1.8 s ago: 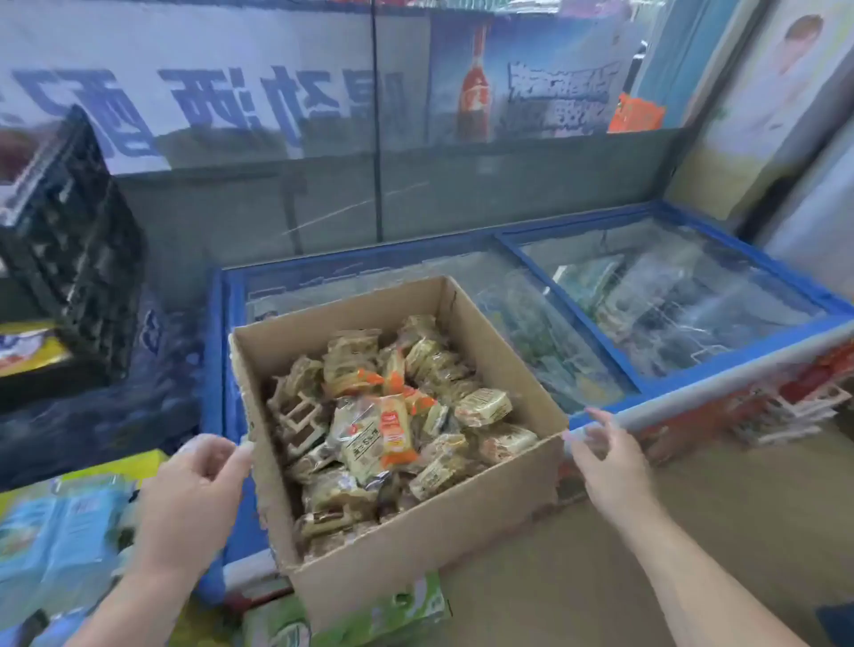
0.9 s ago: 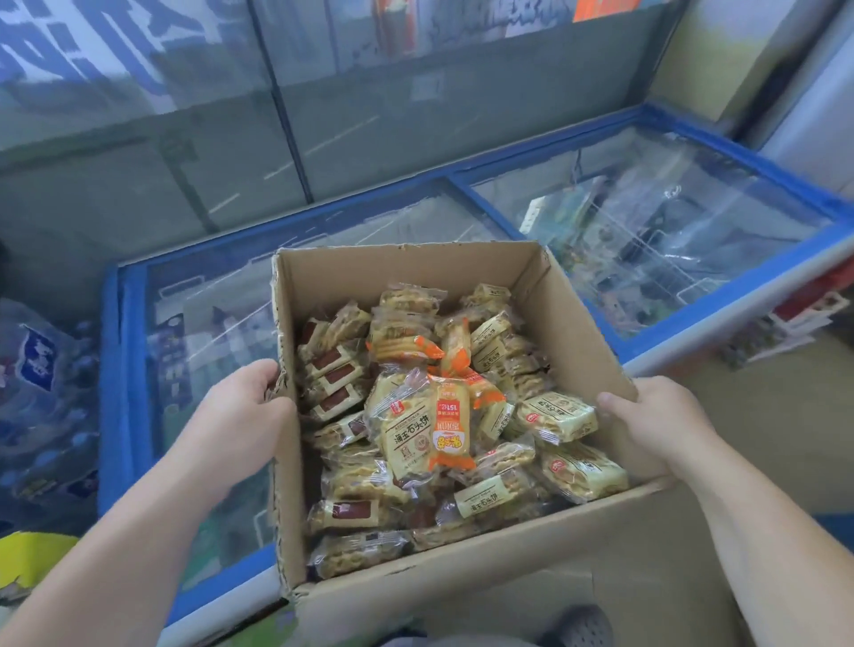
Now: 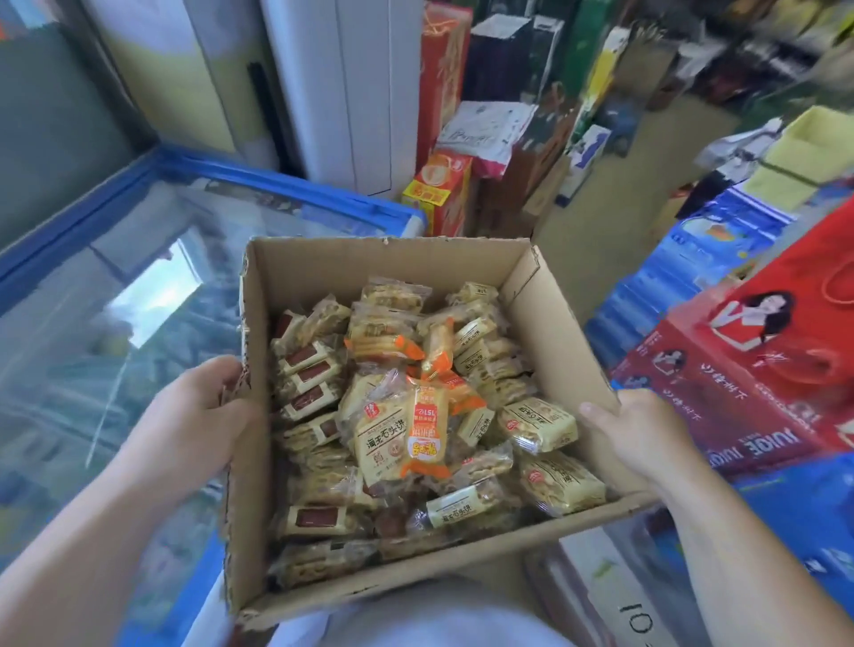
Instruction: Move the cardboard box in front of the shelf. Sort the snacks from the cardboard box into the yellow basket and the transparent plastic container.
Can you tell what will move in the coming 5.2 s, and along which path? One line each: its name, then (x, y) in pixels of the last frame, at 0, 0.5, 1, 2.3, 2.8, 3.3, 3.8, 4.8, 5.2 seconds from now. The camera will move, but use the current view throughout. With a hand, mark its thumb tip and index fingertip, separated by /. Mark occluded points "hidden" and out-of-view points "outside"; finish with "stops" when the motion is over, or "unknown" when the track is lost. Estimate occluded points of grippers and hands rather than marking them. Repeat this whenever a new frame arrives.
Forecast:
open cardboard box: (424, 416) (539, 223) (606, 134) (724, 47) (785, 46) (830, 75) (849, 94) outside outside
bunch of orange snack packets: (430, 411) (430, 411) (430, 411) (430, 411) (430, 411) (430, 411) (430, 411) (430, 411) outside
left hand: (251, 410)/(266, 393) (448, 181)/(454, 174) (549, 89)/(551, 92) (686, 16)/(687, 14) (767, 15)/(773, 10) (834, 45)/(835, 41) outside (847, 100)/outside (850, 96)/outside
right hand: (583, 405)/(609, 431) (647, 272)/(663, 290) (687, 183)/(700, 194) (777, 82)/(785, 82) (812, 83)/(804, 83) (831, 108)/(819, 106) (831, 105)/(818, 105) (833, 97)/(852, 102) outside

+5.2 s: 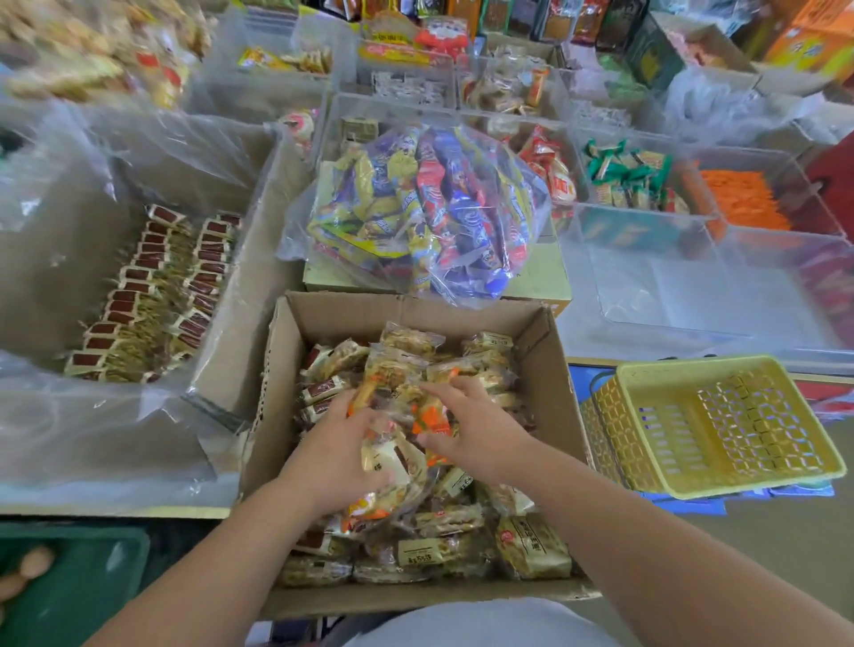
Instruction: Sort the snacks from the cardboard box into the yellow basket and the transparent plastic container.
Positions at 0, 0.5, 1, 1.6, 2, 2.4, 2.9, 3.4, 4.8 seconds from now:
bunch of orange snack packets: (430, 424) (437, 421) (451, 425) (452, 473) (466, 479) (516, 498) (527, 469) (521, 461) (519, 463)
left hand: (397, 474)/(382, 411) (360, 476)/(361, 444) (357, 468)/(360, 433) (459, 430)/(451, 429) (435, 396)/(458, 398) (472, 413)/(496, 399) (431, 446)/(424, 408) (419, 427)/(396, 430) (382, 480)/(409, 427)
right hand: (417, 434)/(421, 379) (430, 441)/(434, 423) (448, 466)/(446, 442) (441, 448)/(452, 400) (431, 498)/(457, 417) (492, 498)/(502, 436) (504, 474)/(522, 418) (504, 465)/(521, 414) (500, 467)/(521, 416)

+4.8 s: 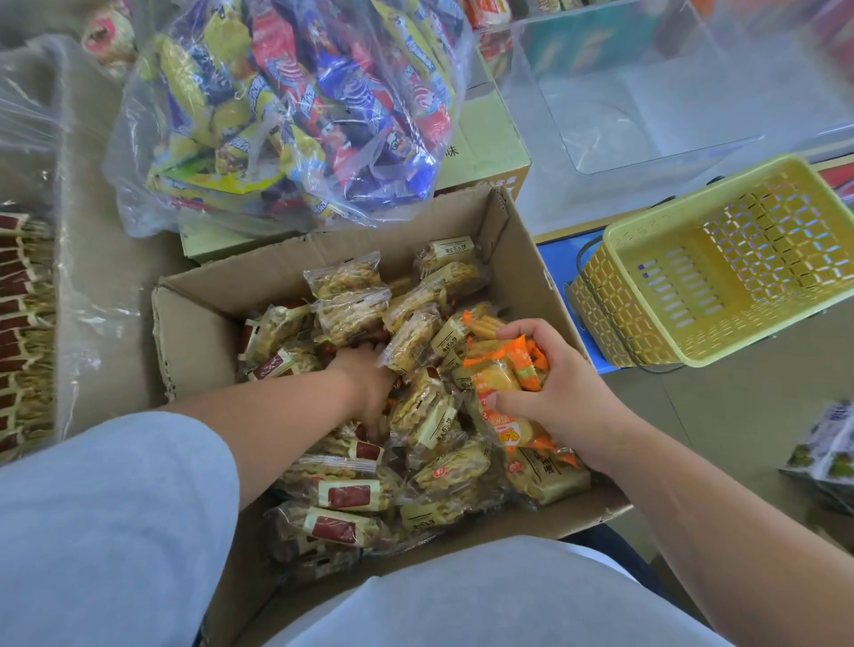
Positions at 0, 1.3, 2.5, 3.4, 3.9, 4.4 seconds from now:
bunch of orange snack packets: (510, 390) (519, 371) (630, 292) (576, 321) stops
bunch of orange snack packets: hidden (436, 390) (559, 325) (690, 246) (632, 294) (663, 307)
left hand: (376, 438)/(390, 371) (434, 393)/(419, 321) (604, 294)/(541, 247) (731, 268)/(721, 219) (680, 294)/(628, 250) (693, 293)/(640, 276)
right hand: (486, 405)/(497, 338) (511, 411)/(521, 335) (778, 276)/(729, 231) (777, 260)/(758, 228) (784, 268)/(763, 250) (710, 276)/(697, 256)

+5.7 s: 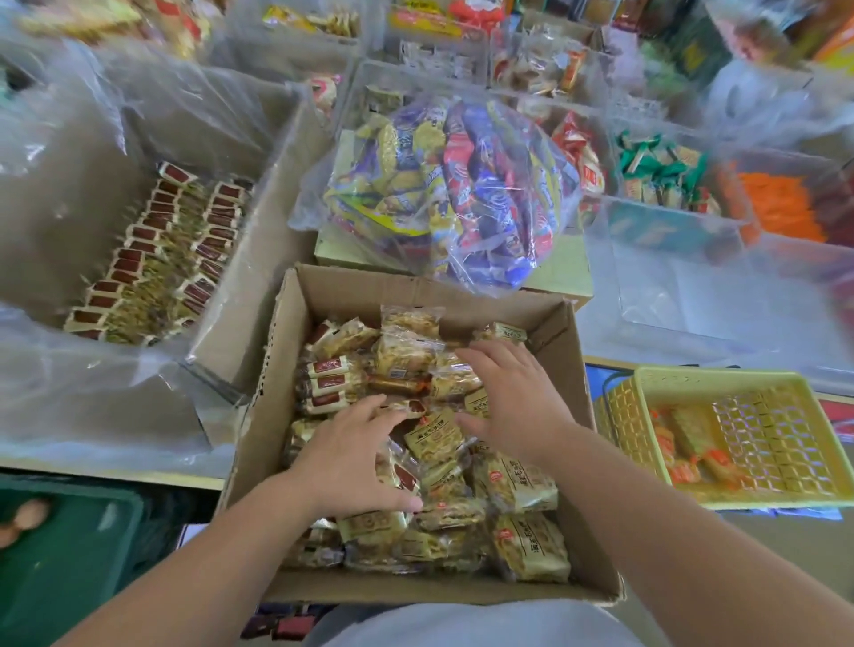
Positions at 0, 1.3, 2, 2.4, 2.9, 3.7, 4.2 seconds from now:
bunch of orange snack packets: (400, 384) (400, 384) (400, 384) (400, 384) (404, 362) (407, 380) (405, 376)
bunch of beige cracker packets: (407, 340) (413, 331) (325, 426) hidden hidden hidden hidden
left hand: (424, 504)/(407, 402) (413, 368)/(406, 307) (376, 499)/(326, 403) (418, 351)/(413, 333) (391, 391)/(390, 334) (388, 371)/(407, 344) (387, 387)/(405, 348)
right hand: (451, 413)/(457, 345) (513, 472)/(505, 399) (447, 368)/(440, 349) (443, 407)/(442, 340) (433, 413)/(444, 332) (433, 417)/(439, 342) (429, 414)/(441, 333)

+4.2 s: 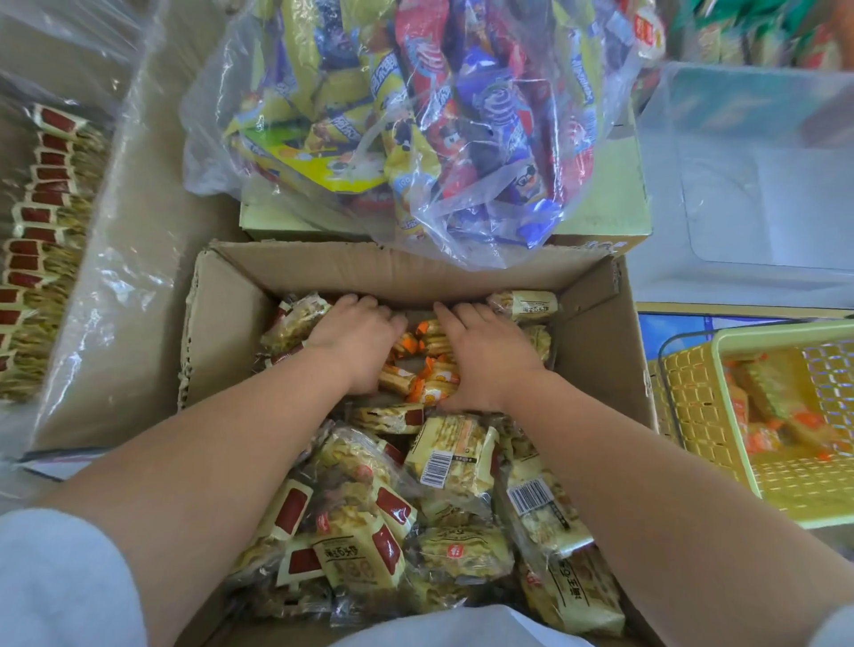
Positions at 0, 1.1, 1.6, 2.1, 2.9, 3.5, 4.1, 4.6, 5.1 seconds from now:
bunch of orange snack packets: (399, 360) (404, 326) (283, 318) (225, 393) (232, 418) (200, 436) (233, 425) (227, 425) (233, 433)
bunch of orange snack packets: (435, 360) (435, 376) (433, 362) (433, 361) (424, 376) (398, 382) (413, 396) (405, 393) (397, 371)
left hand: (378, 377)/(397, 323) (401, 352)/(399, 301) (330, 337)/(302, 312) (250, 406)/(237, 372) (253, 439)/(243, 398) (236, 452)/(213, 406) (240, 438)/(247, 396) (250, 437)/(241, 401) (249, 446)/(248, 399)
right hand: (432, 409)/(439, 301) (435, 411)/(437, 334) (434, 415)/(438, 345) (438, 404)/(452, 349) (438, 415)/(439, 339) (431, 408)/(401, 361) (439, 417)/(410, 386) (434, 419)/(413, 393) (412, 412)/(400, 366)

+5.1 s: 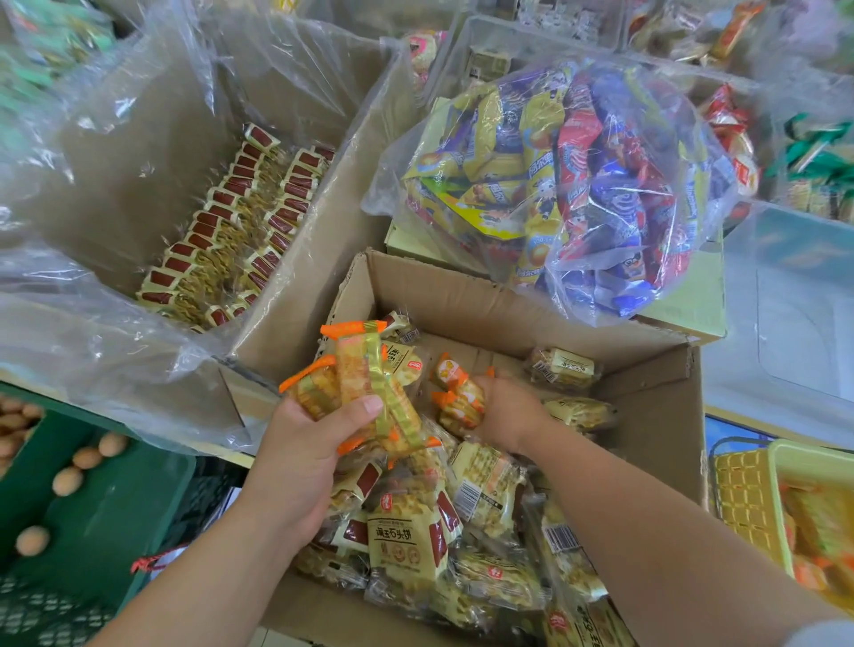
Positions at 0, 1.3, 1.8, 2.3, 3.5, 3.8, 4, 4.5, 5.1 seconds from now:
bunch of orange snack packets: (358, 392) (758, 521) (831, 549) (753, 508) (814, 556) stops
bunch of orange snack packets: (460, 398) outside (847, 551) outside stops
single orange snack packet: hidden (458, 416) (458, 416) (458, 416) (458, 416) (458, 416) (452, 406) (471, 432) (625, 495)
left hand: (383, 400)/(378, 369) outside outside (840, 569)/(769, 461) (385, 491)/(324, 413) (383, 494)/(329, 423) (378, 493)/(331, 425) (378, 493)/(329, 427) (419, 576)/(485, 455)
right hand: (465, 438)/(462, 394) outside (845, 594)/(828, 499) outside (539, 469)/(538, 441) (461, 407)/(476, 397) (433, 416)/(455, 394) (445, 449)/(465, 429) (595, 521)/(616, 525)

